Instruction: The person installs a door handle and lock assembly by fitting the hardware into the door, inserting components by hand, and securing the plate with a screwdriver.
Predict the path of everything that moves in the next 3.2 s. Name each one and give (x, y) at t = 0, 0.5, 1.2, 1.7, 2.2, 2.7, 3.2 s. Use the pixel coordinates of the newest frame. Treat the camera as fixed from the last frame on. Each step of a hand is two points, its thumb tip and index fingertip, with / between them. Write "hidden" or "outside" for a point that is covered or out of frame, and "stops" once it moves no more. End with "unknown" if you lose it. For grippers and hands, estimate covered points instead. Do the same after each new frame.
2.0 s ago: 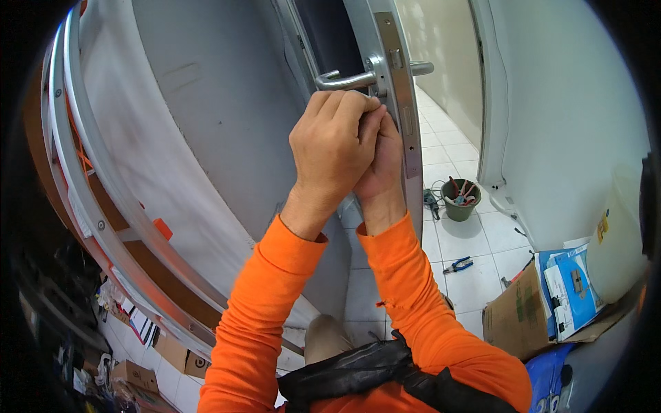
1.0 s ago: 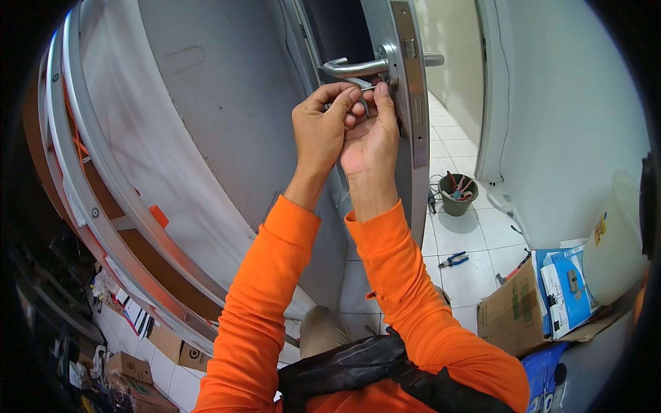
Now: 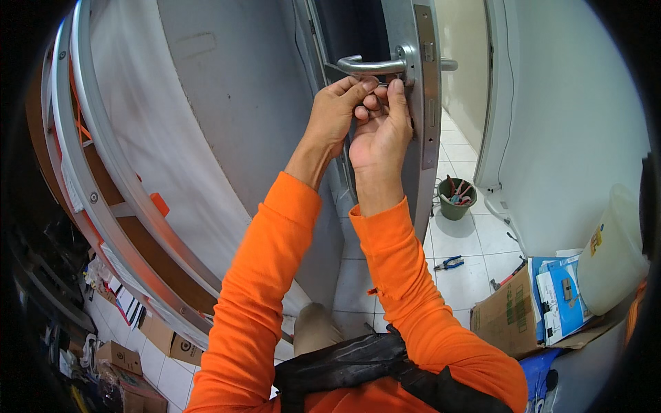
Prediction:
aluminium-framed glass door with lever handle: (427, 132) (427, 132) (423, 134) (421, 141) (420, 146) (395, 135) (348, 142)
long silver screw: (382, 85) (385, 89) (382, 132) hidden hidden hidden hidden
left hand: (370, 81)/(376, 83) (375, 90)/(371, 90) (387, 71)/(389, 53) unknown
right hand: (403, 82)/(387, 87) (404, 83)/(384, 85) (386, 131)/(371, 136) (481, 332)/(483, 326) (529, 399)/(532, 397) (450, 210)/(448, 188) (379, 114)/(365, 90)

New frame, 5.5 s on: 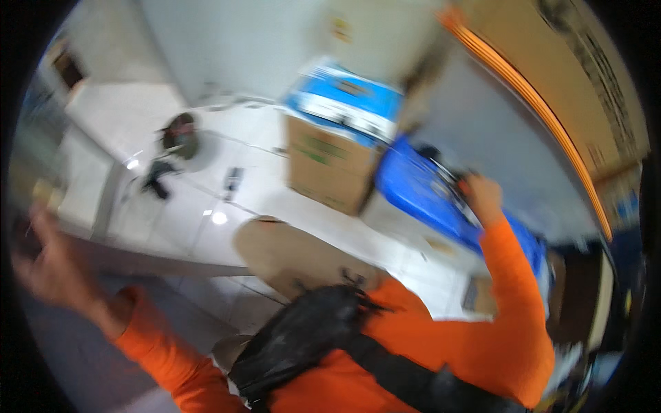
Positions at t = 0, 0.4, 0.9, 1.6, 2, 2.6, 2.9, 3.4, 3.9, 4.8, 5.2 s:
aluminium-framed glass door with lever handle: (108, 258) (33, 199) (31, 211) (22, 192) hidden (24, 177) (23, 180) hidden hidden (30, 203) (24, 220)
orange and black screwdriver: (460, 184) (470, 188) (443, 137) hidden hidden hidden hidden hidden hidden hidden hidden
right hand: (467, 188)/(468, 181) (477, 191)/(477, 181) (443, 146)/(447, 126) unknown

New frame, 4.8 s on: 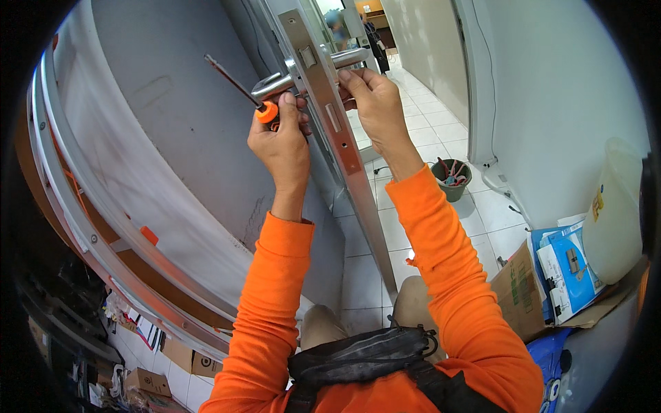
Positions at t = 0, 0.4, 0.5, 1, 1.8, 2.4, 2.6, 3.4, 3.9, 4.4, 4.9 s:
orange and black screwdriver: (266, 112) (276, 166) (273, 164) (269, 166) (278, 175) (278, 178) (268, 174) (255, 189) (319, 229) (367, 263) (406, 225)
long silver screw: hidden (304, 130) (299, 130) (296, 130) (308, 143) (314, 148) (303, 141) (291, 155) (351, 208) (401, 254) (323, 204)
left hand: (292, 94)/(292, 96) (284, 138)/(289, 132) (283, 137)/(290, 133) (283, 142)/(289, 138) (293, 151)/(299, 147) (297, 155)/(302, 151) (286, 146)/(291, 142) (284, 166)/(288, 159) (351, 223)/(353, 219) (394, 263)/(396, 257) (323, 216)/(322, 206)
right hand: (343, 74)/(335, 79) (344, 92)/(337, 81) (340, 90)/(333, 80) (335, 89)/(333, 84) (331, 78)/(326, 82) (332, 80)/(324, 80) (338, 79)/(328, 82) (316, 110)/(318, 111) (487, 342)/(490, 337) (370, 294)/(385, 263) (375, 250)/(385, 206)

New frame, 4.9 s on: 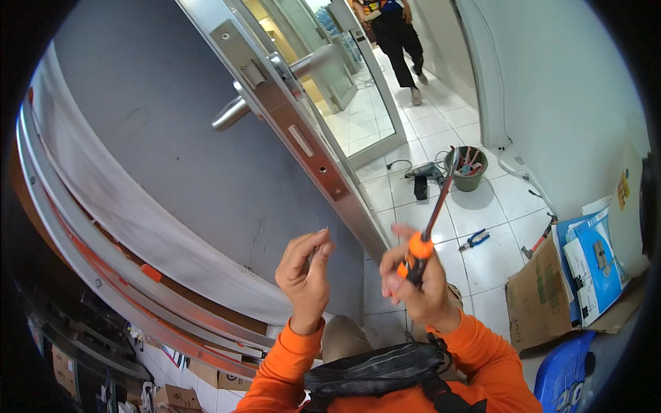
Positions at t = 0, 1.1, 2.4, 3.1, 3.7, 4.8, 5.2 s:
aluminium-framed glass door with lever handle: (315, 157) (308, 149) (303, 151) (303, 151) (320, 121) (317, 122) (314, 124)
orange and black screwdriver: (419, 248) (350, 177) (421, 130) (274, 231) (310, 152) (306, 217) (312, 210)
long silver screw: (324, 231) hidden (327, 136) (292, 193) (333, 91) (335, 88) (335, 84)
left hand: (325, 245)/(323, 234) (289, 42)/(286, 46) (260, 170)/(264, 163) (240, 218)/(253, 218) (268, 130)/(268, 120) (276, 121)/(282, 114) (280, 116)/(283, 111)
right hand: (386, 280)/(393, 227) (354, 208)/(348, 154) (375, 134)/(380, 99) (315, 186)/(360, 111) (321, 135)/(347, 82) (313, 138)/(342, 83) (311, 139)/(338, 83)

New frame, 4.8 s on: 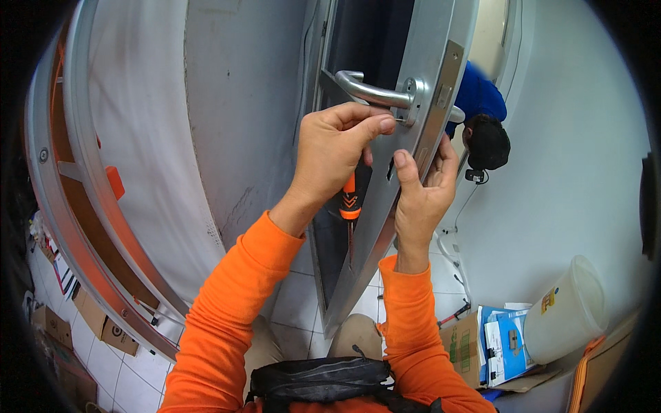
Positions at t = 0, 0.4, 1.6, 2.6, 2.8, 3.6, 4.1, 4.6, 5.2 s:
aluminium-framed glass door with lever handle: (403, 142) (400, 142) (407, 143) (408, 143) (411, 143) (410, 145) (427, 148) (422, 147) (421, 146)
orange and black screwdriver: (350, 210) (356, 207) (364, 212) (367, 219) (365, 216) (291, 358) (260, 262) (307, 127) (318, 122)
long silver screw: (399, 120) (398, 117) (405, 118) (408, 119) (408, 118) (427, 124) stops
left hand: (388, 121)/(389, 117) (390, 119)/(388, 115) (402, 122)/(397, 116) (405, 119)/(396, 120) (406, 120)/(395, 116) (300, 315)/(298, 338) (239, 269)/(243, 258) (272, 133)/(258, 117) (280, 125)/(266, 109)
right hand: (401, 153)/(435, 131) (399, 153)/(434, 128) (407, 150)/(438, 130) (406, 152)/(438, 130) (405, 152)/(438, 130) (409, 153)/(440, 131) (418, 153)/(453, 132) (421, 156)/(454, 133) (423, 156)/(457, 133)

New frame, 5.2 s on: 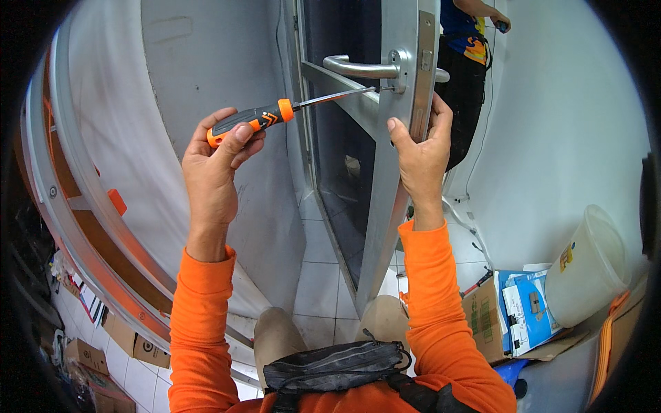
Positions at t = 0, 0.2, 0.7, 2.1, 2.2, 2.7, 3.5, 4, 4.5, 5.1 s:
orange and black screwdriver: (281, 112) (285, 110) (289, 112) (278, 107) (280, 107) (277, 108) (263, 105) (261, 110) (265, 112) (279, 112)
left hand: (244, 123)/(233, 112) (250, 123)/(239, 111) (247, 118)/(247, 115) (219, 113)/(236, 102) (219, 112)/(235, 97) (217, 108)/(239, 111) (220, 112)/(231, 103) (231, 123)/(237, 107) (229, 108)/(243, 114) (245, 104)/(258, 115)
right hand: (393, 122)/(426, 93) (393, 122)/(426, 93) (392, 122)/(427, 93) (387, 121)/(421, 94) (388, 121)/(422, 94) (387, 122)/(422, 94) (378, 122)/(418, 93) (375, 117)/(411, 96) (377, 116)/(417, 96) (386, 116)/(419, 95)

